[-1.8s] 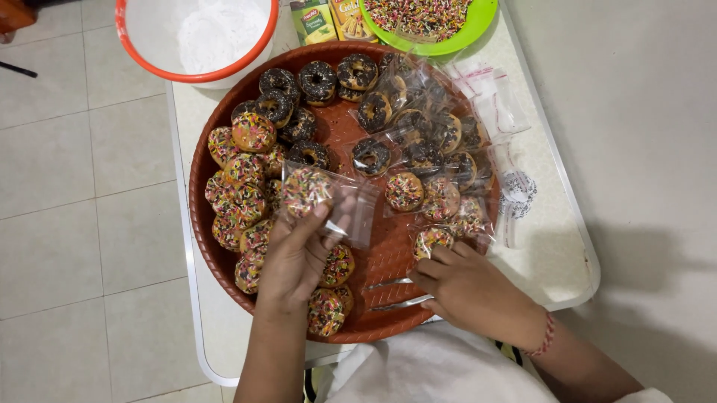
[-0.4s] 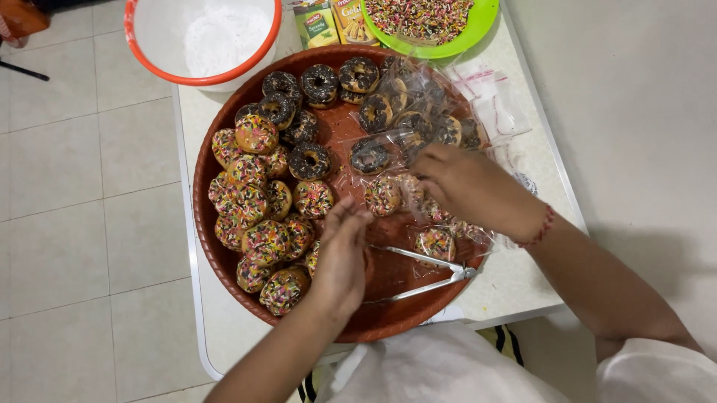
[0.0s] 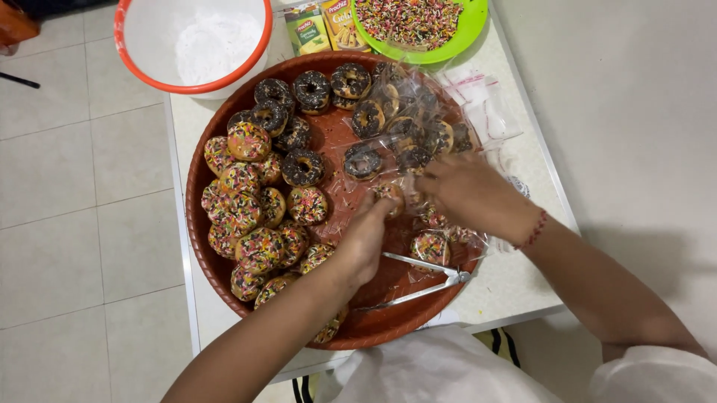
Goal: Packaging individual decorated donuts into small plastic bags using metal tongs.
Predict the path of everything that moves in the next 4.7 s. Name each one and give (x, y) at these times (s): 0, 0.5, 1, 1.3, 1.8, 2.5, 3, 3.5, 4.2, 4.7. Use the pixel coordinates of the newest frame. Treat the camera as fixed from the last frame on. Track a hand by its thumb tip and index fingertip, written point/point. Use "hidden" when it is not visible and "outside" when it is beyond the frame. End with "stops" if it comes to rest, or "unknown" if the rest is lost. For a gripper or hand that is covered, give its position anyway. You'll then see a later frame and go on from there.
bagged rainbow sprinkle donut: (388, 195) (402, 193) (398, 194) (399, 196) (400, 199) (403, 203) (405, 194) stops
bagged rainbow sprinkle donut: (412, 191) (426, 189) (422, 186) hidden hidden hidden hidden (428, 190) stops
bagged chocolate donut: (362, 161) (362, 161) (362, 161) (362, 161) (381, 159) (386, 155) stops
small clear plastic bag: hidden hidden hidden hidden hidden hidden hidden (502, 116) (506, 112) (366, 233)
left hand: (396, 202)/(370, 190) (407, 195)/(386, 183) (393, 202)/(388, 183) (393, 212)/(395, 183) (381, 185)/(376, 157) (400, 163)/(378, 147) (370, 177)/(365, 153) (263, 236)/(268, 226) (259, 260)/(261, 249) (365, 250)/(378, 235)
right hand: (434, 206)/(424, 192) (445, 189)/(429, 181) (449, 197)/(425, 181) (403, 214)/(386, 205) (412, 214)/(395, 206) (423, 204)/(402, 195) (434, 225)/(412, 201) (516, 114)/(506, 107) (521, 102)/(523, 97) (385, 268)/(385, 243)

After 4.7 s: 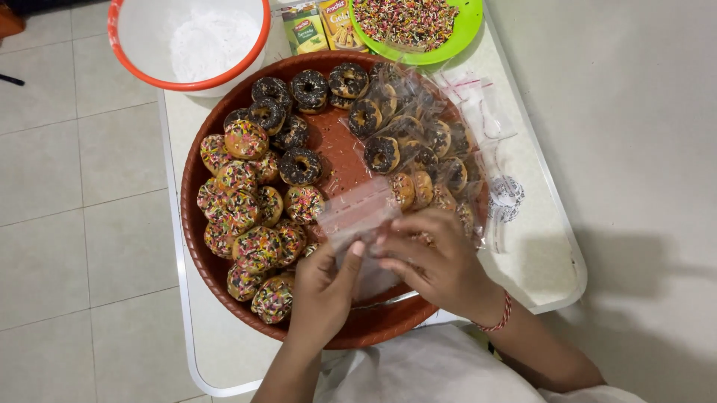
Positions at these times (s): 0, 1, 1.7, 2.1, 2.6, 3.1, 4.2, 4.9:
metal tongs: (392, 293) (392, 293) (392, 293) (397, 269) (383, 256) (379, 254) (449, 223) (473, 220)
rainbow sprinkle donut: (327, 261) (327, 261) (327, 261) (327, 261) (327, 261) (321, 264) (389, 211) (414, 196)
small clear plastic bag: (362, 229) (283, 250) (261, 260) (254, 267) (252, 265) (254, 261) (303, 215) (332, 227)
left hand: (361, 246)/(374, 232) (290, 256)/(282, 251) (266, 263)/(255, 259) (259, 268)/(251, 266) (257, 268)/(249, 265) (262, 268)/(254, 265) (308, 233)/(305, 230) (327, 231)/(321, 227)
right hand: (381, 265)/(380, 240) (497, 112)/(500, 90) (412, 307)/(398, 249) (414, 300)/(394, 247) (408, 282)/(382, 238) (403, 279)/(378, 238) (455, 259)/(452, 204) (470, 256)/(474, 194)

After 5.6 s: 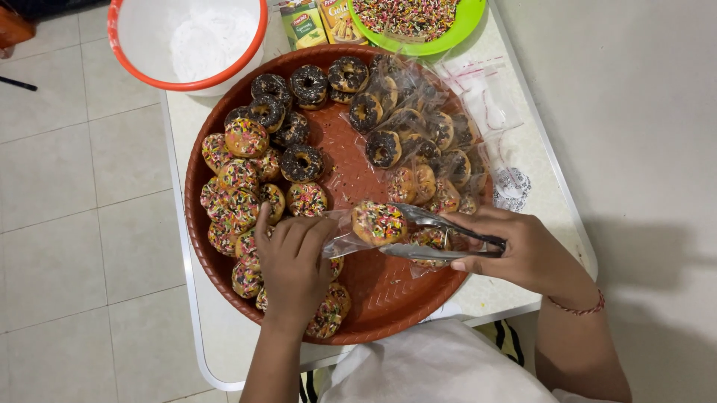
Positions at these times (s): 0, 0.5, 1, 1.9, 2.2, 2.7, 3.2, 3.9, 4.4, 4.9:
metal tongs: (441, 235) (438, 239) (431, 238) (424, 238) (422, 228) (404, 223) (401, 229) (398, 228) (396, 228) (392, 228)
rainbow sprinkle donut: (379, 224) (376, 229) (372, 230) (369, 232) (368, 219) (352, 209) (347, 214) (343, 214) stops
small clear plastic bag: (341, 233) (343, 233) (339, 224) (340, 228) (342, 214) (326, 207) stops
left hand: (313, 238)/(333, 224) (317, 233)/(341, 219) (329, 227)/(356, 213) (339, 233)/(361, 216) (341, 237)/(352, 200) (320, 223)/(305, 203) (336, 223)/(321, 197) (341, 226)/(327, 206) (345, 222)/(332, 202) (344, 221)/(334, 203)
right hand: (457, 267)/(443, 215) (450, 269)/(438, 215) (446, 266)/(435, 212) (442, 265)/(430, 210) (445, 256)/(439, 208) (429, 252)/(424, 201) (422, 258)/(419, 213) (420, 257)/(416, 213) (420, 258)/(414, 213) (414, 258)/(411, 213)

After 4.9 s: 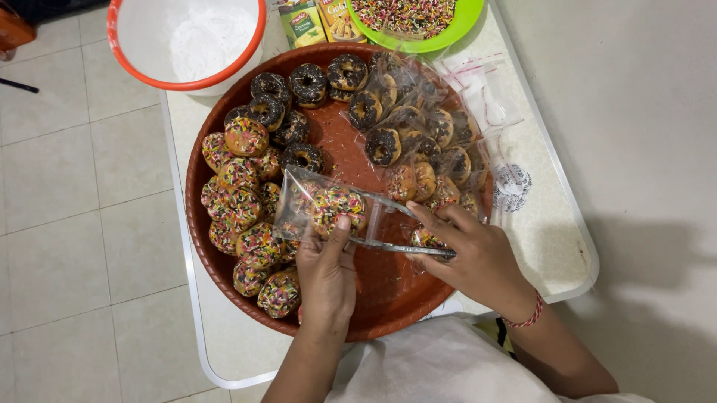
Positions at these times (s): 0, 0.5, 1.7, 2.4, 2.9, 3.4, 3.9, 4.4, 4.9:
metal tongs: (392, 226) (390, 226) (389, 228) (404, 238) (405, 237) (405, 236) (405, 236) (402, 237) (399, 231)
rainbow sprinkle donut: (338, 212) (334, 212) (327, 212) (322, 211) (326, 213) (329, 211) (326, 214) (324, 213) (319, 211)
left hand: (344, 219)/(334, 201) (347, 219)/(338, 211) (330, 208)/(326, 211) (322, 217)/(322, 217) (328, 221)/(325, 213) (332, 219)/(328, 208) (340, 217)/(335, 208) (342, 218)/(338, 208) (345, 218)/(345, 208)
right hand: (414, 256)/(411, 211) (411, 256)/(407, 210) (414, 258)/(406, 212) (423, 252)/(408, 227) (421, 255)/(408, 225) (418, 254)/(407, 225) (419, 254)/(407, 225) (416, 255)/(405, 225) (412, 246)/(399, 221)

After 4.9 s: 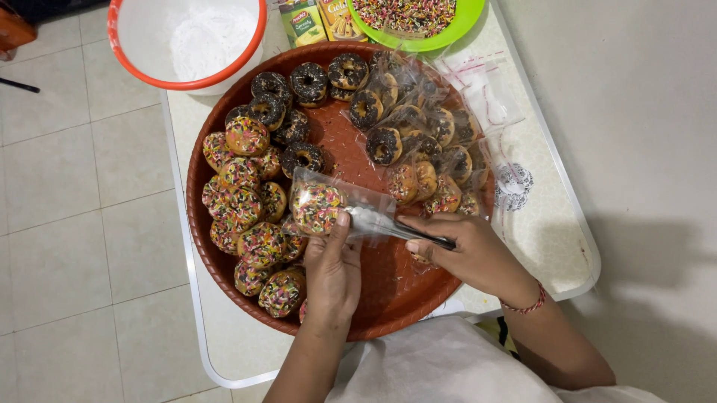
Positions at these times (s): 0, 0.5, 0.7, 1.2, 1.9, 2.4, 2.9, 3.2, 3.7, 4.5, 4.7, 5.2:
metal tongs: (398, 228) (399, 225) (421, 225) (467, 191) (484, 183) (481, 181) (483, 180) (479, 181) (479, 185) (482, 179) (486, 177) (494, 176)
rainbow sprinkle donut: (318, 208) (316, 207) (300, 205) (337, 210) (425, 207) (425, 222) (416, 234) (414, 229) (425, 217) stops
small clear plastic bag: (339, 209) (338, 211) (322, 209) (340, 203) (429, 212) (429, 228) (424, 236) (423, 232) (428, 219) stops
left hand: (344, 215)/(344, 206) (340, 215)/(342, 208) (324, 209)/(329, 204) (329, 223)/(329, 210) (428, 231)/(437, 235) (423, 221)/(411, 215) (422, 239)/(402, 216) (422, 247)/(405, 208) (420, 234)/(406, 222) (402, 236)/(407, 221) (375, 185)/(363, 168) (392, 160)/(373, 146)
right hand: (411, 243)/(398, 219) (415, 240)/(403, 215) (437, 245)/(428, 215) (479, 221)/(478, 178) (492, 213)/(494, 169) (491, 210)/(492, 166) (492, 210)/(492, 168) (487, 211)/(489, 169) (488, 211)/(488, 169) (489, 210)/(493, 167) (490, 210)/(496, 165) (501, 206)/(506, 163)

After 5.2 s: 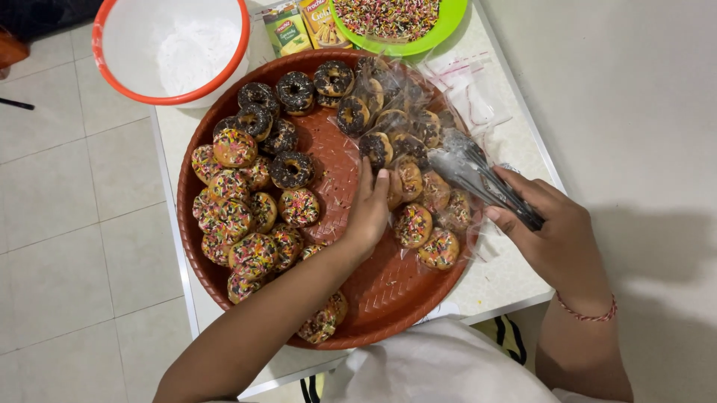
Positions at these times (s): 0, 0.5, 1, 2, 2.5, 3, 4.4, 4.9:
metal tongs: (484, 182) (563, 75) (477, 86) (389, 199) (427, 190) (398, 276) (452, 227) (433, 222)
rainbow sprinkle donut: (319, 321) (319, 321) (319, 321) (319, 321) (319, 321) (319, 321) (381, 221) (370, 214)
small clear plastic bag: hidden hidden hidden (351, 226) (362, 222) (261, 221) (349, 209) (344, 210)
left hand: (382, 169)/(364, 154) (269, 186)/(263, 158) (198, 193)/(201, 179) (333, 205)/(346, 197) (353, 232)/(351, 219) (250, 219)/(242, 215) (327, 217)/(334, 208) (327, 216)/(339, 206)
right hand: (491, 212)/(495, 169) (550, 105)/(553, 117) (474, 123)/(484, 111) (376, 229)/(377, 213) (383, 212)/(398, 194) (405, 312)/(397, 235) (465, 258)/(460, 210) (444, 248)/(437, 202)

